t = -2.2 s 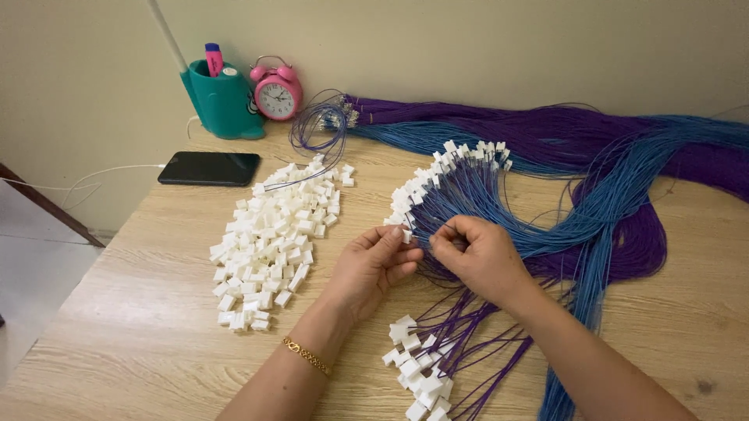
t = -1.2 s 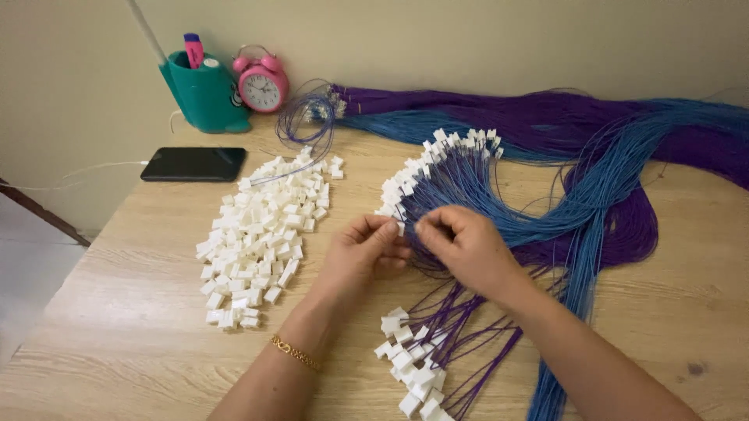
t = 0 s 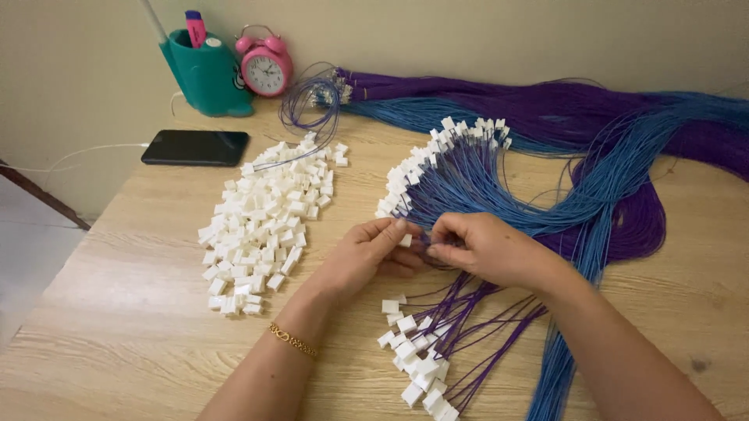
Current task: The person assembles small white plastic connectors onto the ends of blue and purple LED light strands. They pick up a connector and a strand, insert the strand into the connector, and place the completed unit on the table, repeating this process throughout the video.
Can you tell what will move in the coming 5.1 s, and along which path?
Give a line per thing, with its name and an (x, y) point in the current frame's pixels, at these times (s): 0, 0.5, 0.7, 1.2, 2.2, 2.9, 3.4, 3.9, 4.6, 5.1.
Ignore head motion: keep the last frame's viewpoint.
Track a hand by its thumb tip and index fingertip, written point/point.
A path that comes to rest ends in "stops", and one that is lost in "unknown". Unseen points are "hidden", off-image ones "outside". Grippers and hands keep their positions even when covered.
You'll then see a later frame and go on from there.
blue wire with metal tip: (426, 239) (427, 224) (428, 226) (433, 231) (436, 216) (432, 235) (429, 236) (424, 235) hidden hidden
left hand: (404, 220)/(421, 228) (401, 231)/(410, 221) (399, 230)/(411, 221) (399, 229)/(410, 221) (400, 229)/(411, 223) (401, 231)/(412, 224) (404, 234)/(415, 226) (406, 234)/(413, 224) (405, 231)/(412, 215) (414, 230)/(422, 215)
right hand: (434, 251)/(439, 253) (433, 220)/(429, 229) (439, 228)/(436, 230) (441, 225)/(445, 237) (444, 220)/(440, 219) (438, 240)/(440, 254) (435, 237)/(437, 252) (432, 239)/(432, 250) (457, 221)/(446, 213) (570, 378)/(541, 355)

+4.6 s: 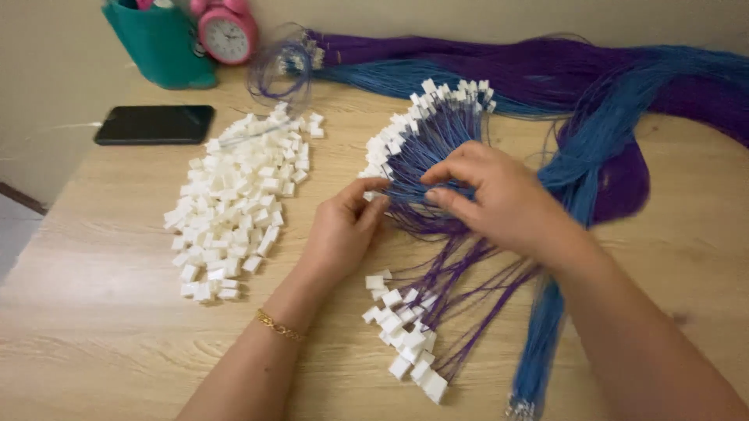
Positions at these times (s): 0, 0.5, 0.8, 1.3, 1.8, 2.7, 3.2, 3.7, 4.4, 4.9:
bundle of blue wires with metal tips: (536, 351) (541, 356) (539, 357) (515, 340) (514, 269) (417, 200) (427, 196) (454, 174) (450, 185) (460, 171)
white connector on purple wire: (374, 282) (374, 282) (374, 282) (374, 282) (374, 282) (374, 282) (374, 282) (374, 282) (377, 272) (393, 183)
left hand: (384, 203)/(390, 186) (393, 201)/(401, 185) (397, 213)/(407, 196) (397, 216)/(405, 199) (399, 216)/(407, 204) (392, 203)/(394, 202) (402, 210)/(404, 214) (402, 275)/(382, 259) (382, 283)/(376, 265) (387, 185)/(393, 173)
right hand: (437, 189)/(425, 181) (554, 341)/(526, 321) (528, 331)/(543, 330) (531, 329)/(521, 318) (506, 276)/(498, 275) (422, 208)/(415, 211) (425, 214)/(425, 216) (436, 189)/(448, 197) (430, 198)/(441, 202) (433, 186)/(438, 194)

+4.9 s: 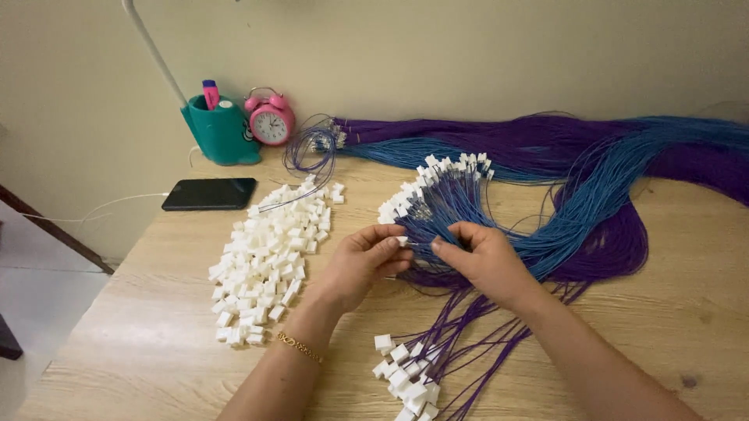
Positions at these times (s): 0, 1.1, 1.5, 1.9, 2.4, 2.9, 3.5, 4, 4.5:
bundle of blue wires with metal tips: (446, 233) (447, 244) (447, 243) (447, 242) (444, 245) (439, 248) (436, 239) (433, 244) (444, 238)
left hand: (396, 242)/(402, 232) (394, 239)/(404, 245) (395, 237)/(406, 249) (394, 238)/(406, 250) (401, 241)/(404, 254) (406, 243)/(406, 254) (402, 240)/(404, 229) (407, 245)/(410, 247) (385, 314)/(398, 292)
right hand: (434, 244)/(440, 250) (431, 250)/(437, 255) (433, 249)/(438, 254) (432, 248)/(438, 255) (427, 253)/(435, 256) (426, 257)/(428, 253) (426, 248)/(431, 260) (424, 251)/(424, 253) (436, 248)/(434, 248)

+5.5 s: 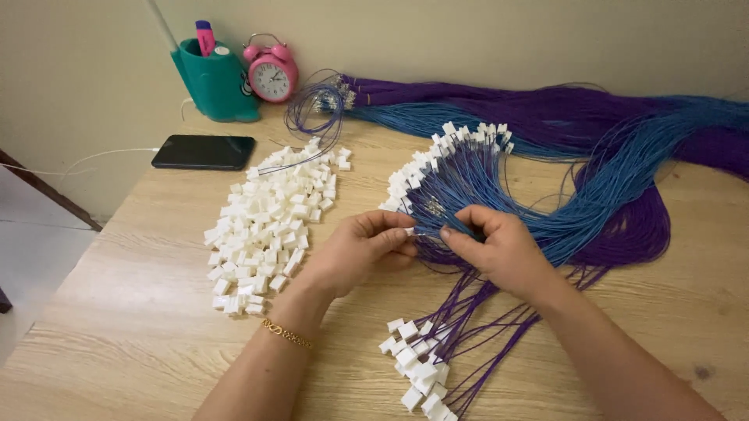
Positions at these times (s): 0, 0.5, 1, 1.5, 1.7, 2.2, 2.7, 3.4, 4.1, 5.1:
bundle of blue wires with metal tips: (455, 223) (459, 222) (461, 225) (462, 226) (460, 228) (455, 231) (452, 230) (448, 290) (456, 244) (455, 227)
white connector on purple wire: (407, 331) (407, 331) (407, 331) (407, 331) (407, 331) (407, 331) (407, 331) (407, 331) (411, 248) hidden
left hand: (403, 236)/(411, 226) (405, 227)/(419, 228) (407, 226)/(422, 230) (407, 226)/(422, 232) (410, 228)/(424, 233) (412, 230)/(423, 236) (417, 231)/(428, 238) (401, 220)/(408, 218) (409, 224)/(425, 234) (421, 231)/(425, 234)
right hand: (448, 237)/(447, 238) (448, 232)/(449, 234) (446, 234)/(448, 237) (443, 235)/(445, 235) (443, 235)/(444, 234) (442, 238)/(440, 235) (439, 239)/(438, 233) (436, 309)/(432, 303) (435, 247)/(439, 255) (439, 235)/(454, 258)

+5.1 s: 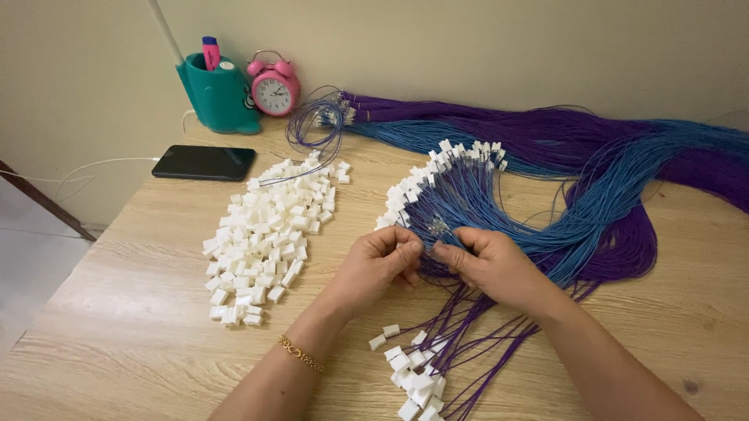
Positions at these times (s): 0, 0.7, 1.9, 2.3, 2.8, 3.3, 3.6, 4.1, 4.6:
bundle of blue wires with metal tips: (452, 240) (459, 233) (457, 239) (455, 246) (455, 245) (452, 246) (464, 226) (432, 305) (436, 292)
white connector on purple wire: (391, 331) (391, 331) (391, 331) (391, 331) (391, 331) (391, 331) (391, 331) (391, 331) (391, 313)
left hand: (419, 244)/(423, 246) (405, 231)/(418, 230) (409, 227)/(414, 246) (410, 229)/(414, 247) (413, 230)/(412, 248) (418, 233)/(417, 249) (404, 226)/(406, 238) (406, 233)/(405, 220) (413, 240)/(420, 236)
right hand: (436, 247)/(451, 271) (450, 242)/(449, 249) (440, 244)/(447, 255) (435, 251)/(442, 258) (435, 248)/(443, 256) (432, 251)/(437, 254) (445, 226)/(444, 234) (424, 326)/(423, 309) (425, 308)/(421, 303)

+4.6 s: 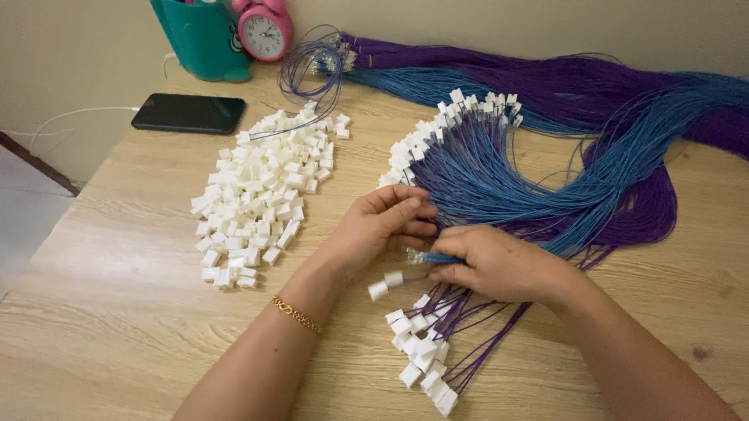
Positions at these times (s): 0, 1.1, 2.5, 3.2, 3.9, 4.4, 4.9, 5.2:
bundle of blue wires with metal tips: (441, 257) (468, 198) (474, 199) (472, 205) (468, 208) (463, 212) (460, 211) (473, 192)
white connector on purple wire: (394, 278) (412, 196) (415, 206) (420, 207) (428, 213) (430, 212) (430, 214) (415, 206)
left hand: (419, 202)/(427, 197) (421, 202)/(431, 186) (418, 211)/(429, 193) (414, 191)/(431, 208) (423, 197)/(431, 218) (423, 198)/(430, 217) (428, 198)/(436, 218) (413, 194)/(418, 208)
right hand: (429, 274)/(425, 268) (456, 205)/(455, 217) (462, 206)/(460, 216) (455, 211)/(457, 222) (449, 213)/(453, 219) (447, 216)/(446, 220) (447, 216)/(446, 223) (452, 192)/(453, 200)

